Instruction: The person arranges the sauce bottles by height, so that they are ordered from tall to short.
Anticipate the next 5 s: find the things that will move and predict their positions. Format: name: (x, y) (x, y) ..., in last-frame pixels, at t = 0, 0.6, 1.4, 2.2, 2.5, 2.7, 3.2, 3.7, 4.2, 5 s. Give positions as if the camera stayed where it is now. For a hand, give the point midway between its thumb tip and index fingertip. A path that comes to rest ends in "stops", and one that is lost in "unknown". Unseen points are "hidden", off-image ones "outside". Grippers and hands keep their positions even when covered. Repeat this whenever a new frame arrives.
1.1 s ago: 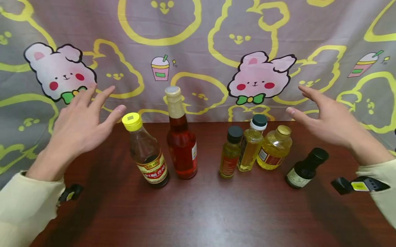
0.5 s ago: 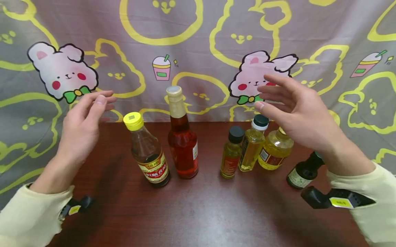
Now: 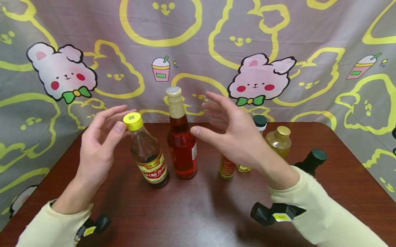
tall red bottle with gold foil neck: (182, 141) (182, 140) (181, 140) (181, 140) (182, 140) (181, 140) (181, 140) (181, 139) (180, 139) (178, 126)
vinegar bottle with yellow cap: (147, 152) (147, 151) (147, 151) (147, 151) (147, 151) (147, 151) (143, 152) (133, 150) (127, 148) (128, 148)
left hand: (125, 115) (142, 139) (144, 141) (145, 144) (145, 144) (145, 144) (140, 144) (129, 142) (123, 140) (123, 140)
right hand: (198, 111) (180, 138) (180, 142) (180, 143) (180, 144) (180, 144) (180, 144) (179, 144) (178, 142) (175, 126)

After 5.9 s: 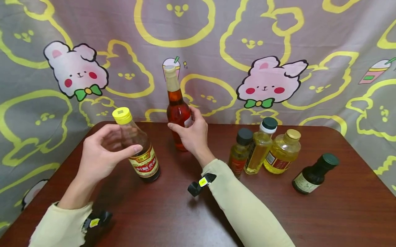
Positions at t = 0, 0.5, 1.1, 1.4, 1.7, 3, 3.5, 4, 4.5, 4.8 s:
right hand: (178, 113) (179, 107) (179, 107) (180, 108) (179, 109) (217, 94) (272, 109) (262, 133) (261, 140) (262, 140)

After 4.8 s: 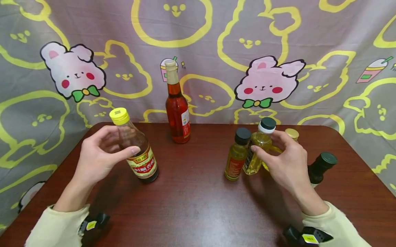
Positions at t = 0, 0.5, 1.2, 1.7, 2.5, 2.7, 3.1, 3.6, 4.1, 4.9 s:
vinegar bottle with yellow cap: (134, 147) (134, 147) (134, 146) (135, 146) (174, 133) (186, 127) (198, 119) (204, 117) (204, 114) (205, 114)
left hand: (131, 139) (131, 140) (134, 144) (136, 144) (174, 129) (185, 124) (198, 115) (203, 110) (204, 105) (205, 106)

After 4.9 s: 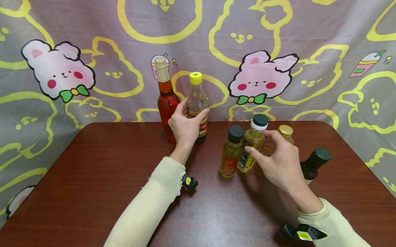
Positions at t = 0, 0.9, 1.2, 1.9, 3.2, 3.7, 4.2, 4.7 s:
small oil bottle with black cap and red label: (231, 154) (231, 154) (231, 154) (231, 154) (231, 154) (228, 154) (211, 151) (195, 153)
left hand: (198, 102) (195, 103) (192, 104) (221, 131) (234, 150) (230, 148) (212, 145) (195, 146)

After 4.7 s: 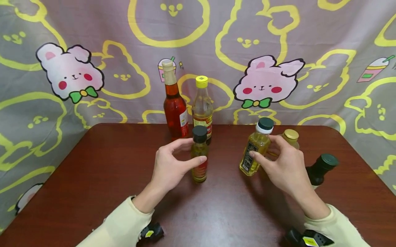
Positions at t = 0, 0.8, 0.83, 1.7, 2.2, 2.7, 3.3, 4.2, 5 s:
square oil bottle with green cap and white collar: (256, 147) (256, 147) (256, 147) (246, 136) (235, 126) (225, 121) stops
right hand: (258, 145) (258, 145) (258, 145) (247, 133) (236, 122) (225, 116) (222, 119) (225, 112) (254, 110)

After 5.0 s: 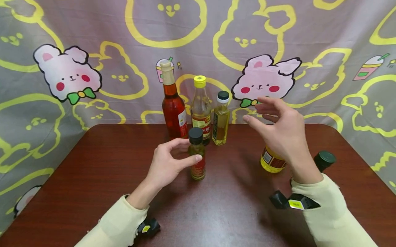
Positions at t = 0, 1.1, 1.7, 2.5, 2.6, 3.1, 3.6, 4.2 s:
small oil bottle with black cap and red label: (197, 154) (197, 155) (196, 155) (197, 155) (197, 155) (198, 155) (215, 140) (239, 127)
left hand: (197, 150) (197, 150) (197, 150) (196, 152) (197, 152) (197, 151) (214, 133) (241, 120)
right hand: (252, 108) (319, 157) (317, 162) stops

